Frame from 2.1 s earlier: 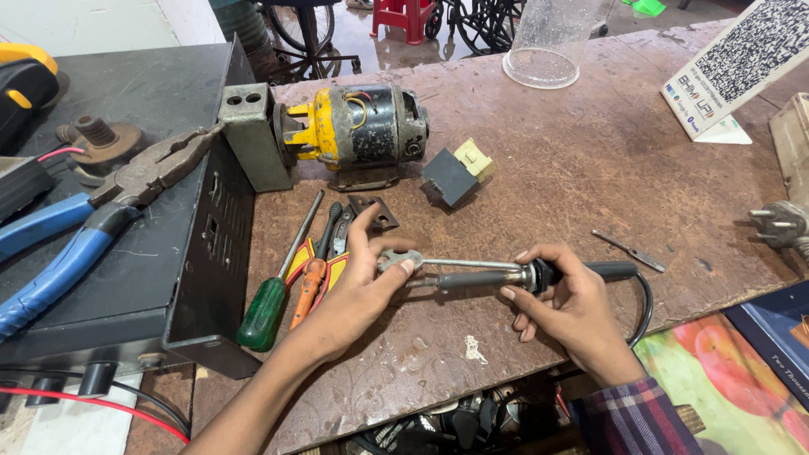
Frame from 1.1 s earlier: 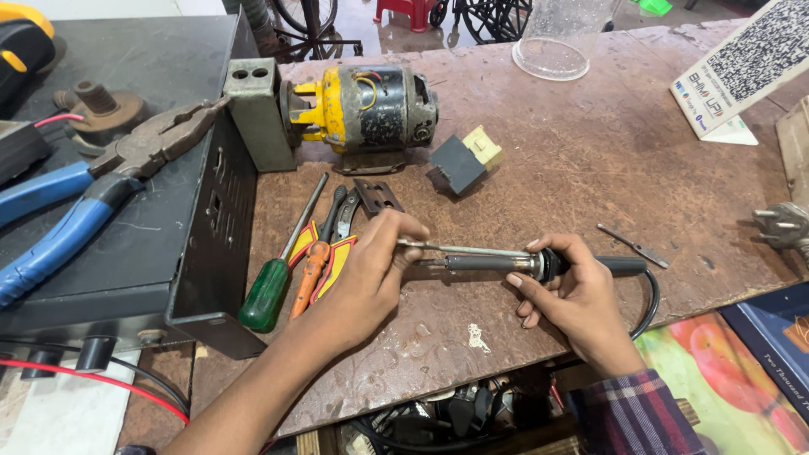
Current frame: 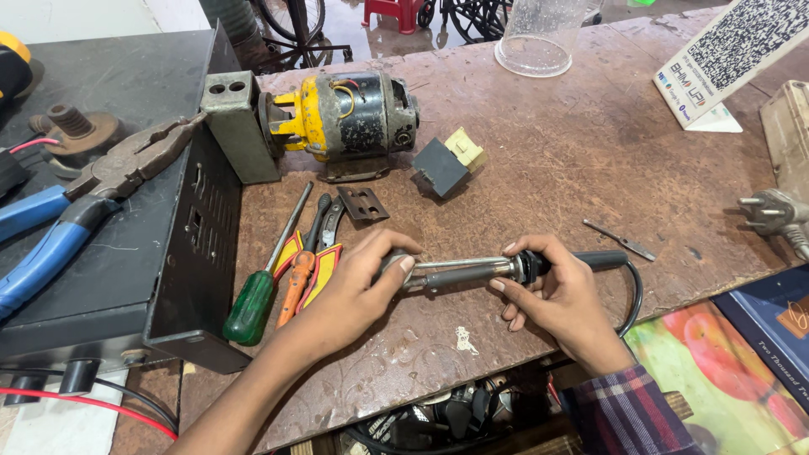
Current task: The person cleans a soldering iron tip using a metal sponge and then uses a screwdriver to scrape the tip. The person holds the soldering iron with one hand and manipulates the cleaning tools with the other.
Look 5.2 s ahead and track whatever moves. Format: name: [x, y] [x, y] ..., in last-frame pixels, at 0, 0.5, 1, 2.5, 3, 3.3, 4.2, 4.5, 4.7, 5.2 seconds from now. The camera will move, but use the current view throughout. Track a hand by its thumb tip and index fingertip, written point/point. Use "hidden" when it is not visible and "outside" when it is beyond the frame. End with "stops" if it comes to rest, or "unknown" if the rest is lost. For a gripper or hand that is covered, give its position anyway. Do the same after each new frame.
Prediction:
black soldering iron: [516, 268] [516, 263] [526, 257] [500, 250] stops
flat metal spanner-head screwdriver: [430, 264] [434, 260] [372, 218] [413, 233] [416, 228] [413, 229] stops
left hand: [409, 263]/[413, 252] [418, 292]/[419, 261] [361, 230]/[354, 240] [385, 212]/[383, 191] [389, 211]/[391, 190] [386, 212]/[387, 192] [383, 213]/[384, 195] [396, 236]/[377, 190] [391, 233]/[387, 219] [370, 250]/[382, 208]
right hand: [498, 286]/[509, 252] [496, 283]/[511, 248] [517, 269]/[525, 240] [491, 260]/[502, 239] [490, 259]/[500, 236] [488, 261]/[498, 235] [484, 263]/[494, 236] [487, 262]/[496, 234] [489, 259]/[497, 233] [494, 253]/[494, 237]

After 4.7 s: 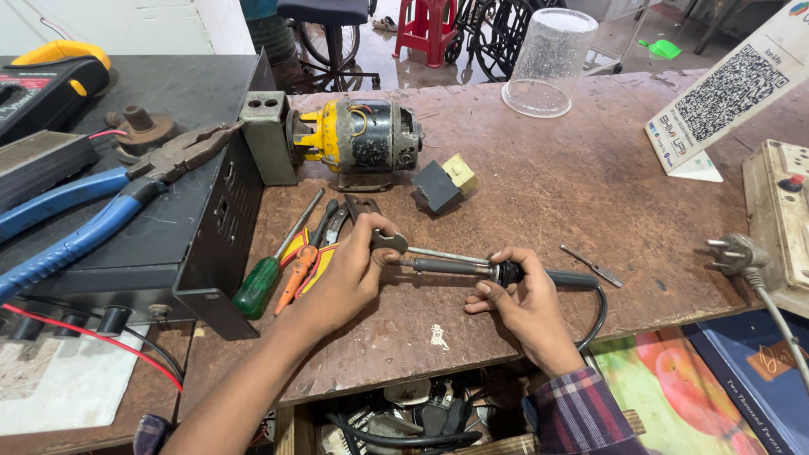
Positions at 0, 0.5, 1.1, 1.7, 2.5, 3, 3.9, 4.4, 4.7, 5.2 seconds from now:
left hand: [392, 246]/[390, 232] [371, 259]/[386, 221] [389, 246]/[391, 216] [394, 246]/[374, 187] [384, 251]/[377, 265] [374, 231]/[393, 227] [388, 235]/[392, 205] [388, 245]/[385, 205] [393, 248]/[392, 212] [383, 240]/[381, 231]

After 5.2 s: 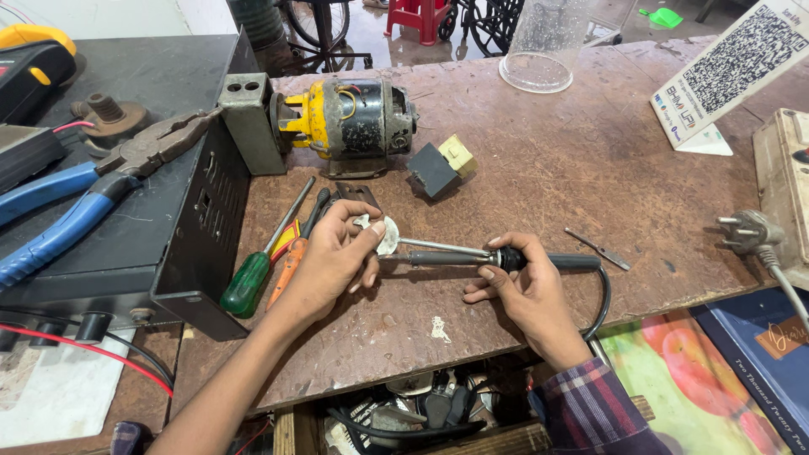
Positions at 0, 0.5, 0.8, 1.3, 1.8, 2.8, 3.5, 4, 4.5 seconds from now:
flat metal spanner-head screwdriver: [410, 241] [411, 242] [416, 245] [389, 223] [398, 222] stops
green-handled screwdriver: [265, 252] [265, 252] [265, 252] [265, 252] [274, 237] [417, 201] [378, 235] stops
left hand: [380, 227]/[378, 218] [382, 226]/[379, 219] [391, 244]/[389, 238] [373, 214]/[362, 208] [281, 274]/[268, 228] [385, 206]/[364, 181] [317, 189]/[311, 198] [312, 189]/[307, 199] [307, 187]/[302, 198]
right hand: [486, 267]/[492, 244] [488, 267]/[495, 244] [492, 269]/[497, 243] [480, 265]/[483, 245] [483, 266]/[479, 233] [501, 258]/[498, 241] [500, 259]/[502, 237] [497, 257]/[509, 248] [498, 256]/[498, 236]

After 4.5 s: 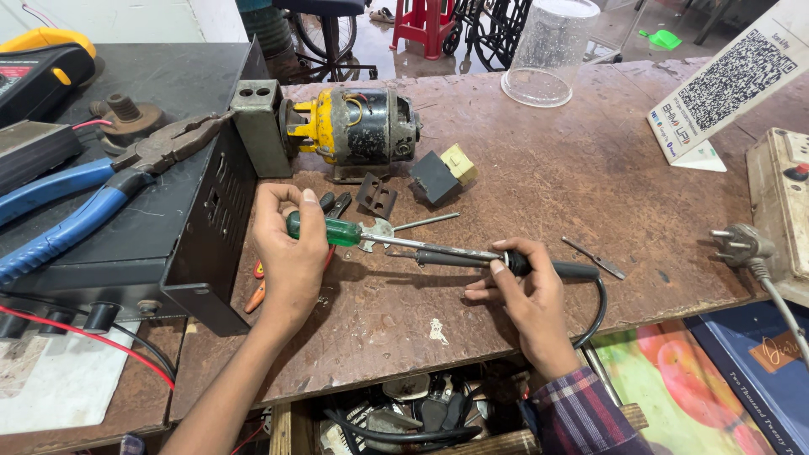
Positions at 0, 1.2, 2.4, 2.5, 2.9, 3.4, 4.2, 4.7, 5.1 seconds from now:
green-handled screwdriver: [375, 238] [370, 236] [369, 235] [369, 235] [375, 233] [375, 227] [378, 217] [383, 219] [386, 216]
left hand: [311, 191]/[306, 203] [312, 186]/[305, 201] [305, 184]/[300, 198] [307, 188]/[303, 201] [314, 188]/[307, 202] [308, 186]/[314, 203] [323, 196]/[310, 170] [309, 196]/[311, 175] [319, 201]/[314, 186]

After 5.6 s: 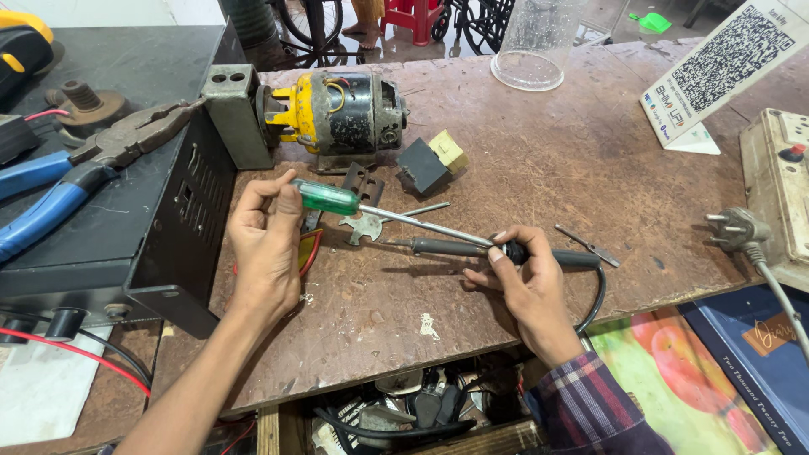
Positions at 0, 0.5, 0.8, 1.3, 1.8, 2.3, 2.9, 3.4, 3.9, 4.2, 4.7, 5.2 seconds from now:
black soldering iron: [493, 252] [488, 253] [479, 256] [480, 254] [477, 256] [477, 255] [481, 251] stops
green-handled screwdriver: [373, 211] [368, 215] [354, 216] [357, 217] [356, 219] [356, 217] [360, 217] [361, 218] [360, 219] [360, 222] [359, 223] [366, 214]
left hand: [289, 188]/[293, 179] [307, 196]/[295, 179] [286, 192]/[282, 176] [293, 195]/[289, 183] [291, 195]/[287, 182] [291, 195]/[287, 182] [294, 194]/[290, 187] [296, 191]/[292, 192] [296, 192]/[291, 195] [295, 195]/[290, 195] [294, 195]/[286, 195] [304, 200]/[293, 178]
right hand: [496, 253]/[500, 239] [488, 257]/[493, 239] [479, 258]/[484, 240] [477, 257]/[484, 239] [475, 258]/[483, 247] [480, 253]/[482, 235] [480, 257]/[490, 240] [483, 254]/[490, 239] [482, 256]/[490, 239] [482, 256]/[490, 240] [481, 256]/[489, 240] [486, 252]/[491, 240]

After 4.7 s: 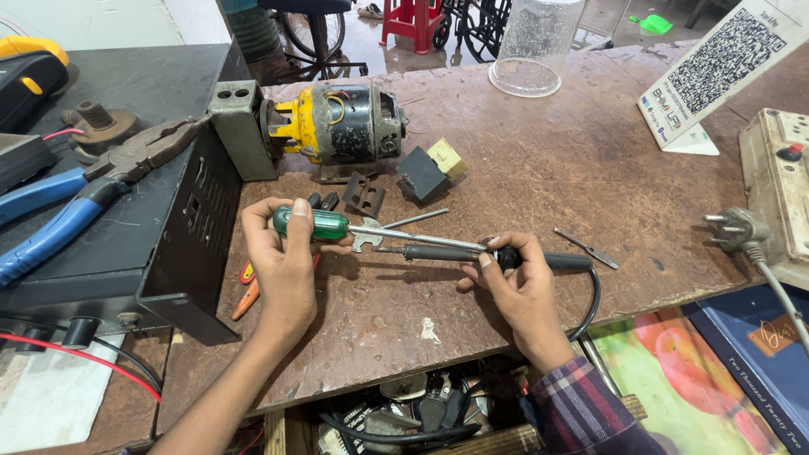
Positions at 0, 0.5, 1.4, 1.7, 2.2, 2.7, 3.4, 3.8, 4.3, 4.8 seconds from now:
green-handled screwdriver: [363, 230] [369, 221] [374, 216] [376, 220] [371, 224] [363, 220] [361, 220] [362, 220] [366, 223] [368, 223]
left hand: [299, 204]/[291, 204] [308, 209]/[297, 187] [298, 207]/[298, 168] [301, 214]/[287, 173] [322, 204]/[308, 181] [308, 202]/[292, 180] [305, 201]/[286, 177] [307, 204]/[285, 181] stops

